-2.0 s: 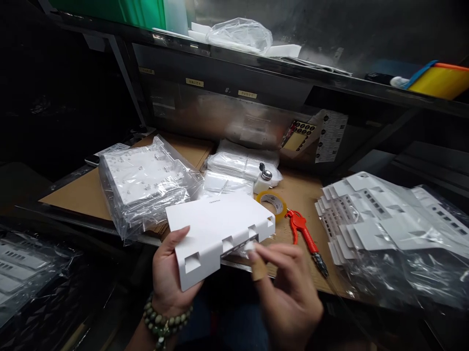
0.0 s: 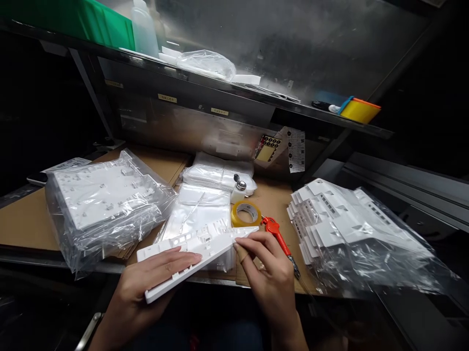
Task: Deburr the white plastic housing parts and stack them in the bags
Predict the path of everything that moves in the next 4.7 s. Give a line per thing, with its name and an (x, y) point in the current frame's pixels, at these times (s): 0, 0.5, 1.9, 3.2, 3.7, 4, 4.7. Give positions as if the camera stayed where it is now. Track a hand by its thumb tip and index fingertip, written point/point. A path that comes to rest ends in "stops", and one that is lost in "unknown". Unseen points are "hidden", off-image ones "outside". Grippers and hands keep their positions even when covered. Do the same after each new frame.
white plastic housing panel: (199, 253) (200, 247) (185, 241) (182, 275) (188, 281) (187, 277) (200, 254)
small white wiping pad: (235, 241) (243, 246) (213, 259) (251, 222) (189, 230) (191, 225) (241, 200)
left hand: (183, 277)/(200, 261) (181, 268)/(202, 261) (139, 222)/(168, 206) (133, 260)/(149, 234) (171, 257)/(168, 232) (177, 255)/(172, 226) (188, 232)/(178, 210)
right hand: (238, 251)/(231, 245) (250, 246)/(244, 244) (221, 265)/(215, 259) (260, 226)/(254, 219) (203, 239)/(192, 229) (199, 231)/(189, 223) (247, 197)/(247, 194)

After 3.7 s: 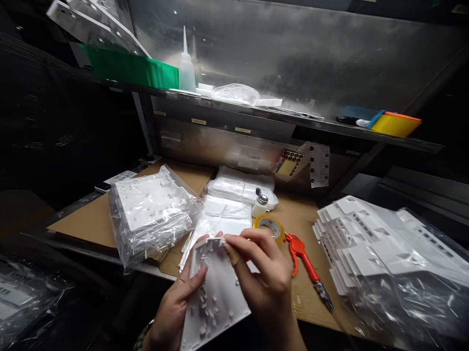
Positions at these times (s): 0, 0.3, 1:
white plastic housing panel: (216, 291) (217, 286) (230, 264)
small white wiping pad: (224, 240) (225, 235) (266, 215)
left hand: (203, 264)/(198, 240) (210, 263)/(203, 235) (221, 242)/(209, 220)
right hand: (235, 250)/(227, 239) (232, 242)/(225, 234) (273, 213)/(273, 209)

